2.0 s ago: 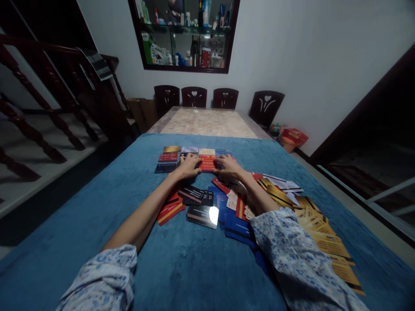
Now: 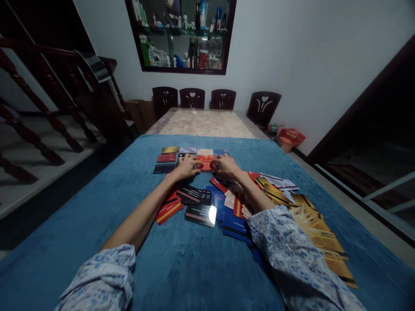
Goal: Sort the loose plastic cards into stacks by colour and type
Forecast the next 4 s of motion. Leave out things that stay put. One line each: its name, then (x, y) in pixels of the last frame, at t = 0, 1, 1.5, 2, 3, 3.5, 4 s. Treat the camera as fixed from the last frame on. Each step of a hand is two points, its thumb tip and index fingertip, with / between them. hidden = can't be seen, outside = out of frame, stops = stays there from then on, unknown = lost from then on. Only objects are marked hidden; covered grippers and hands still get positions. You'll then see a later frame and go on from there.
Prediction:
black plastic card: (191, 194) (191, 194) (191, 192) (191, 190) (190, 177) stops
left hand: (200, 171)/(203, 168) (185, 183)/(189, 185) (178, 196)/(188, 190) (182, 192)/(187, 190) (181, 179)/(186, 176) (181, 181)/(189, 171) (182, 180)/(188, 169)
right hand: (213, 171)/(212, 168) (209, 174)/(204, 175) (197, 189)/(195, 186) (193, 198)/(194, 190) (199, 178)/(193, 173) (200, 180)/(197, 171) (201, 185)/(196, 169)

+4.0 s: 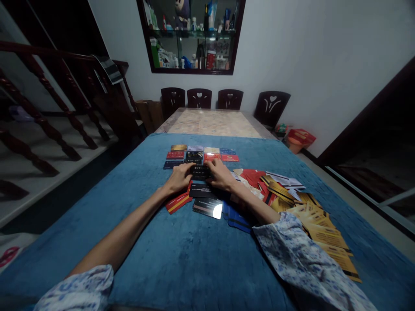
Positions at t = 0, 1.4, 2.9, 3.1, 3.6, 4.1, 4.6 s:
black plastic card: (200, 172) (193, 159) stops
left hand: (190, 176)/(196, 165) (184, 167)/(188, 158) (185, 167)/(189, 162) (185, 168)/(190, 163) (185, 168)/(190, 163) (188, 167)/(190, 163) (190, 165)/(192, 167)
right hand: (208, 180)/(203, 165) (198, 167)/(197, 157) (199, 169)/(196, 161) (199, 169)/(196, 162) (199, 169)/(196, 162) (197, 167)/(196, 160) (201, 161)/(198, 162)

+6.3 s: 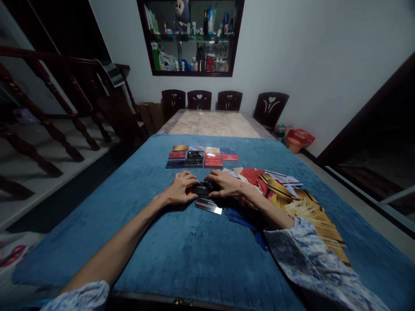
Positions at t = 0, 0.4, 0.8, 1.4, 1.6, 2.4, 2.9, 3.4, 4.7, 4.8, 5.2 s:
black plastic card: (202, 188) (203, 188) (203, 186) (204, 184) (203, 183) (202, 174) (203, 173) (204, 170) (196, 167) (195, 165) (194, 158)
left hand: (197, 196)/(201, 187) (196, 192)/(200, 187) (197, 190)/(200, 186) (197, 185)/(200, 185) (195, 182)/(200, 182) (191, 175)/(200, 169) (193, 175)/(200, 168) (195, 176)/(200, 164) (189, 170)/(191, 164) (189, 169)/(190, 163) (186, 164)/(188, 159)
right hand: (208, 197)/(203, 182) (209, 193)/(205, 185) (209, 190)/(206, 186) (210, 185)/(211, 187) (209, 181)/(208, 182) (214, 175)/(206, 170) (215, 178)/(206, 167) (212, 177)/(206, 164) (204, 171)/(201, 163) (203, 170)/(200, 161) (200, 164)/(198, 157)

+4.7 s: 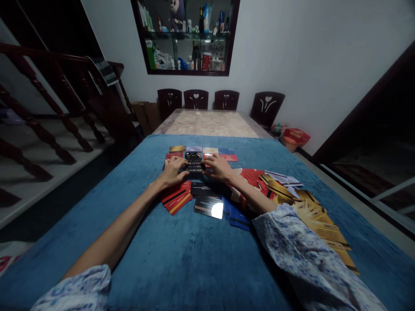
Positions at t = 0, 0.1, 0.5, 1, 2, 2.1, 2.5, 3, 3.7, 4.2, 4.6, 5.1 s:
black plastic card: (194, 168) (193, 167) (191, 159) stops
left hand: (187, 172)/(189, 166) (186, 171)/(188, 165) (184, 166)/(186, 160) (185, 167)/(187, 162) (185, 169)/(188, 164) (185, 169)/(188, 163) (185, 170)/(189, 163) (185, 170)/(189, 163) (185, 170)/(189, 163) (187, 164)/(188, 164) (185, 168)/(185, 170) (174, 180)/(176, 182)
right hand: (203, 173)/(199, 164) (202, 171)/(198, 163) (198, 166)/(196, 158) (198, 167)/(197, 160) (199, 170)/(197, 163) (199, 170)/(197, 163) (199, 170)/(197, 163) (199, 170)/(196, 163) (199, 171)/(195, 162) (197, 162)/(196, 162) (196, 164)/(193, 165) (189, 175)/(186, 176)

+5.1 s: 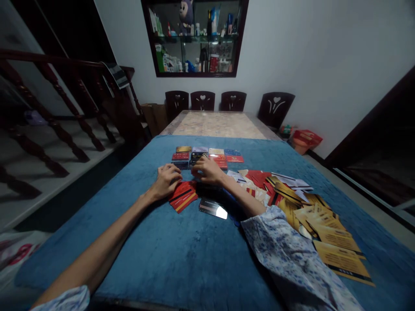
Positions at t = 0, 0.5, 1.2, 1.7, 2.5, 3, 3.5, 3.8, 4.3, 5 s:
red plastic card: (181, 189) (181, 189) (178, 190) (180, 184) (182, 180) (182, 179) (181, 179) (182, 177) (185, 177) (198, 170)
left hand: (180, 179)/(182, 181) (176, 186)/(175, 189) (182, 200)/(181, 191) (174, 187)/(176, 188) (171, 184)/(179, 175) (173, 184)/(179, 174) (175, 185)/(180, 172) (176, 186)/(180, 172) (178, 183)/(182, 171) (191, 177)/(195, 167)
right hand: (195, 174)/(192, 175) (188, 188)/(185, 185) (187, 196)/(183, 191) (186, 184)/(185, 184) (193, 180)/(185, 173) (192, 180)/(184, 173) (190, 185)/(184, 170) (189, 185)/(187, 170) (191, 184)/(190, 171) (205, 177)/(205, 170)

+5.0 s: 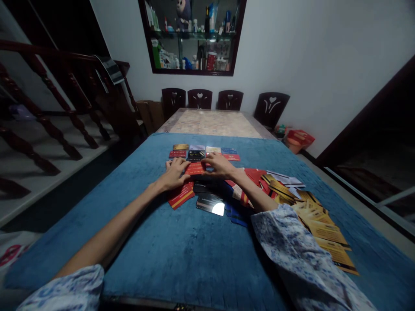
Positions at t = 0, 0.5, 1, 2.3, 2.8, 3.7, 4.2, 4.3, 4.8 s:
red plastic card: (195, 168) (206, 163) (213, 160) stops
left hand: (188, 175)/(192, 165) (199, 170)/(202, 161) (207, 166)/(208, 161) (209, 167)/(209, 165) (208, 166)/(210, 164) (206, 167)/(209, 164) (207, 167)/(209, 164) (208, 167)/(210, 162) (209, 162)/(212, 161)
right hand: (202, 175)/(202, 168) (211, 169)/(213, 165) (218, 166)/(219, 161) (220, 167)/(221, 164) (220, 168)/(219, 162) (221, 167)/(218, 163) (221, 168)/(218, 161) (220, 167)/(217, 160) (223, 161)/(219, 162)

